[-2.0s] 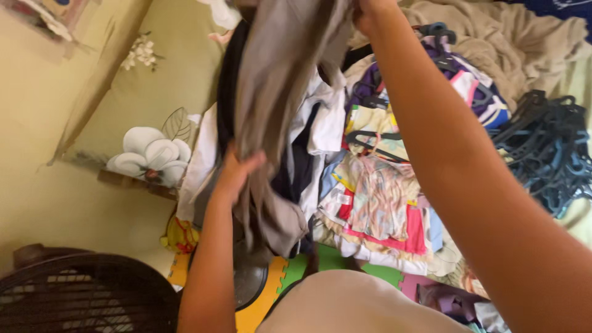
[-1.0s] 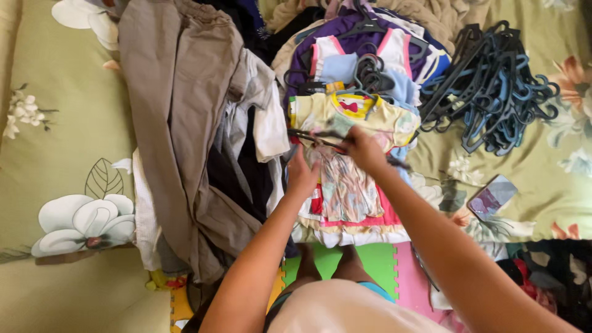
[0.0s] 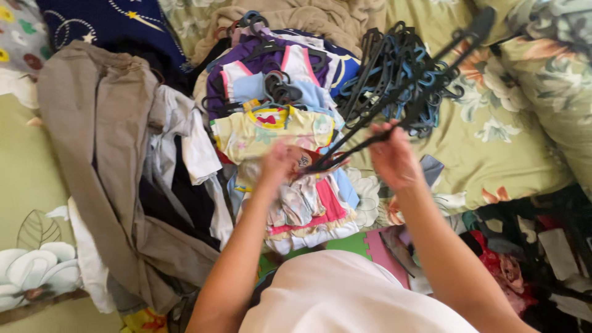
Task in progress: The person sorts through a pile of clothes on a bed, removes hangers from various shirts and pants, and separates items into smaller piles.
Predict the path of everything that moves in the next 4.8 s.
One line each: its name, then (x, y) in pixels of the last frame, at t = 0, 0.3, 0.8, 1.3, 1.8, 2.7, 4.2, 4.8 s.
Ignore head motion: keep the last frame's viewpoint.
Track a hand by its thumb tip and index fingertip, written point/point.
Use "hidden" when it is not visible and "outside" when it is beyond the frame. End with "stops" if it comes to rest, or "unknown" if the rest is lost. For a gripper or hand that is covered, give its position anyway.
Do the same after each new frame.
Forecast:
peach patterned dress: (298, 190) (312, 196) (300, 197) (278, 203) (176, 163) (112, 160) stops
black plastic hanger: (402, 106) (363, 112) (385, 90) hidden hidden hidden hidden hidden
yellow printed shirt: (268, 137) (268, 137) (268, 137) (268, 137) (268, 137) (269, 155) (281, 157) (310, 169)
blue plastic hanger: hidden hidden hidden hidden hidden (268, 134) (321, 166) (285, 164)
left hand: (290, 150)/(296, 150) (332, 158)/(339, 167) (297, 146)/(299, 140) (272, 165)/(268, 164) (186, 194)/(160, 179) (263, 160)/(250, 130) (247, 142)/(251, 131) (308, 170)/(316, 151)
right hand: (395, 132)/(391, 127) (363, 122)/(356, 130) (401, 99)/(396, 107) (266, 189)/(257, 185) (157, 121)/(137, 101) (280, 143)/(284, 136) (330, 165)/(327, 163) (327, 139)/(321, 141)

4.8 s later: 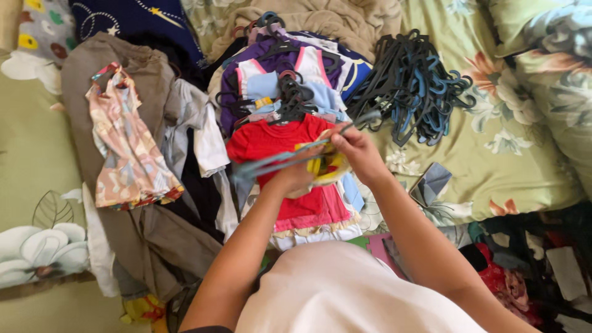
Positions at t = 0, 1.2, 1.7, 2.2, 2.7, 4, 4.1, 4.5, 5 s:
yellow printed shirt: (319, 166) (326, 174) (323, 168) (286, 159) (120, 114) (112, 139) stops
blue plastic hanger: (296, 157) (387, 81) (409, 78) (383, 91) (383, 91) hidden hidden hidden hidden
red T-shirt: (282, 157) (282, 157) (282, 157) (282, 157) (282, 157) (289, 179) (291, 182) (291, 193) (302, 193)
black plastic hanger: (289, 118) (289, 118) (289, 118) (289, 118) (289, 118) (299, 153) (304, 161) (303, 172) (330, 175)
left hand: (317, 168)/(326, 150) (316, 175)/(312, 165) (314, 176)/(310, 164) (280, 163)/(272, 153) (118, 118)/(64, 105) (258, 166)/(266, 154) (258, 169)/(266, 156) (270, 170)/(286, 153) (260, 185)/(270, 170)
right hand: (339, 137)/(332, 139) (410, 83)/(398, 86) (401, 92)/(407, 86) (315, 133)/(307, 124) (152, 121)/(158, 96) (311, 162)/(313, 156) (316, 167)/(320, 163) (320, 182)/(315, 177) (344, 178)/(342, 173)

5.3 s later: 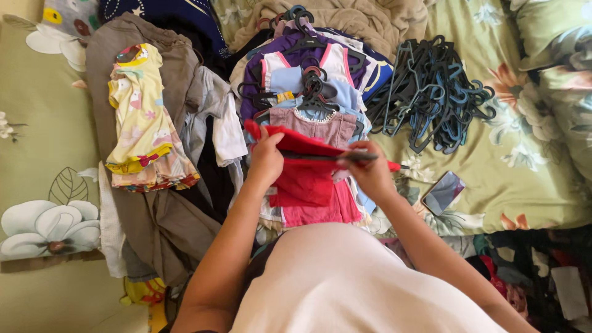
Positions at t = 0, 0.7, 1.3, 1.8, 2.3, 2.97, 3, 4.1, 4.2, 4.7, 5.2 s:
red T-shirt: (305, 169) (331, 178) (317, 175) (288, 165) (151, 119) (143, 134) stops
black plastic hanger: (338, 157) (303, 141) (407, 91) hidden hidden hidden hidden hidden hidden hidden hidden
mauve top with lace collar: (314, 125) (314, 125) (314, 125) (314, 125) (314, 125) (291, 129) (288, 128) (323, 152) (322, 154) (322, 167) (327, 134)
black plastic hanger: (315, 105) (315, 105) (315, 105) (315, 105) (315, 105) (297, 117) (293, 118) (340, 145) (336, 147) (303, 142) (282, 133)
left hand: (274, 150)/(281, 135) (321, 181)/(324, 160) (320, 181)/(318, 160) (265, 147)/(259, 134) (108, 79)/(69, 58) (282, 164)/(277, 148) (284, 163)/(277, 144) (293, 149)/(297, 132) (294, 146)/(297, 127) (315, 153)/(324, 141) (301, 132)/(294, 122)
right hand: (341, 168)/(349, 154) (333, 135)/(333, 140) (436, 91)/(420, 94) (297, 181)/(292, 163) (189, 75)/(187, 62) (317, 132)/(326, 123) (313, 133)/(319, 124) (357, 155)/(357, 149) (352, 156)/(351, 150) (324, 159)/(325, 148) (359, 131)/(373, 121)

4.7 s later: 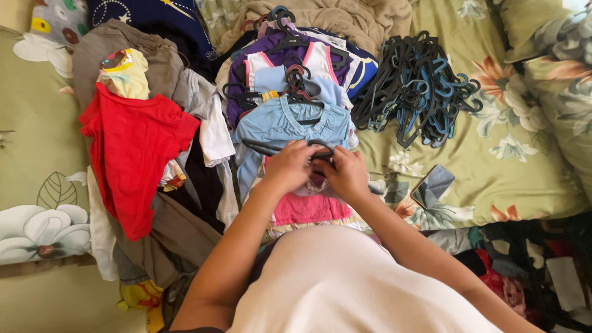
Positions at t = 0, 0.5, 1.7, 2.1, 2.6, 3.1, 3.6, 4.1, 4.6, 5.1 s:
mauve top with lace collar: (314, 178) (318, 145) (340, 143) (336, 150) (333, 152) (339, 155) (338, 135) (339, 145) (340, 156) (294, 181)
black plastic hanger: (296, 153) (274, 145) (293, 143) (286, 139) (293, 138) (300, 144) (281, 145) (274, 142) (313, 142) (332, 136)
left hand: (310, 163)/(318, 150) (295, 141)/(288, 132) (311, 146)/(305, 139) (304, 138)/(297, 132) (297, 132)/(291, 135) (307, 150)/(298, 144) (305, 146)/(297, 141) (311, 147)/(304, 144) (305, 150)/(300, 144) (314, 147)/(304, 134)
right hand: (319, 167)/(320, 157) (353, 139)/(366, 129) (385, 121)/(379, 114) (382, 114)/(366, 122) (372, 120)/(360, 124) (371, 117)/(369, 120) (365, 121)/(370, 114) (370, 134)/(366, 131) (370, 135)/(362, 130) (375, 117)/(384, 97)

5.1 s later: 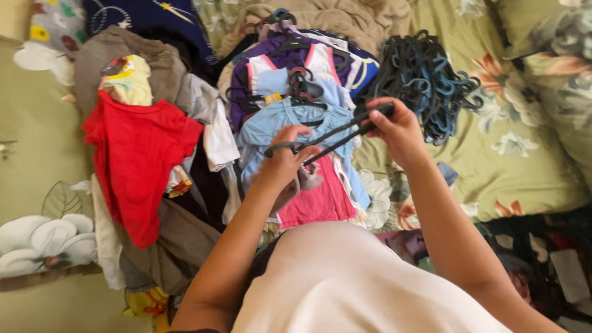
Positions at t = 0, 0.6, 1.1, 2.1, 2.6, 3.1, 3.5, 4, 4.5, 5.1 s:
mauve top with lace collar: (296, 183) (283, 170) (297, 179) (178, 162) stops
black plastic hanger: (333, 137) (413, 128) hidden hidden hidden hidden hidden hidden hidden hidden
light blue ruffled top: (296, 125) (296, 125) (296, 125) (292, 134) (311, 188) (338, 174) (355, 193) (355, 186) (306, 166) (161, 161)
black plastic hanger: (307, 105) (307, 105) (307, 105) (315, 118) (306, 141) (349, 127) (356, 116) (407, 109) (407, 78) hidden
black plastic hanger: hidden hidden hidden hidden (321, 122) (321, 122) (321, 122) (321, 122) (321, 122) (269, 111)
left hand: (315, 148)/(305, 136) (299, 179)/(291, 165) (289, 175)/(286, 161) (281, 167)/(273, 149) (282, 147)/(281, 129) (280, 155)/(293, 138) (335, 178)/(337, 175) (355, 161)/(346, 171) (282, 141)/(287, 146) (148, 129)/(151, 130)
right hand: (375, 116)/(383, 95) (428, 150)/(415, 149) (307, 189)/(295, 168) (319, 135)/(323, 122) (312, 160)/(314, 153) (380, 146)/(376, 142) (376, 131)/(373, 129) (408, 119)/(404, 117) (419, 82)/(412, 88) (300, 125)/(297, 123)

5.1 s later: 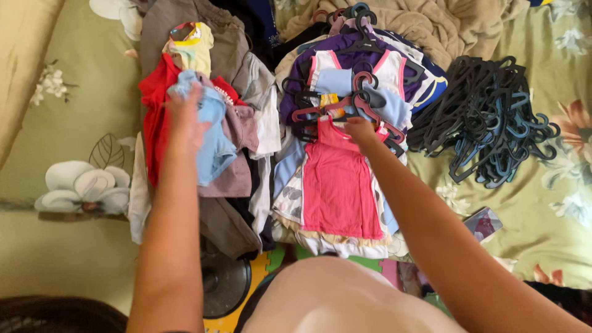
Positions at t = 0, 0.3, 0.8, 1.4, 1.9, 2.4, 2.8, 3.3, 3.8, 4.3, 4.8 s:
pink tank top: (340, 180) (341, 178) (343, 199) (365, 216) (373, 206) (394, 208) (405, 203) (405, 200) (433, 215) (305, 220) (181, 149)
black plastic hanger: (347, 128) (343, 114) (398, 181) (474, 232) (520, 292) (585, 266) (558, 227) outside (541, 130) hidden hidden
left hand: (202, 90)/(204, 90) (301, 160)/(289, 146) (339, 160)/(335, 160) (330, 156)/(335, 149) (363, 155)/(340, 138) (366, 165)/(364, 141) (365, 175)/(365, 160) (373, 171)/(376, 178) (373, 170)/(378, 175) (306, 197)/(289, 166) (166, 103)/(143, 86)
right hand: (350, 123)/(348, 119) (351, 113)/(348, 117) (354, 148)/(356, 147) (434, 170)/(425, 169) (428, 224)/(397, 221) (478, 214)/(465, 197) (485, 204)/(476, 200) (444, 182)/(440, 179) (486, 131)/(470, 132) (306, 196)/(303, 171) (224, 69)/(218, 70)

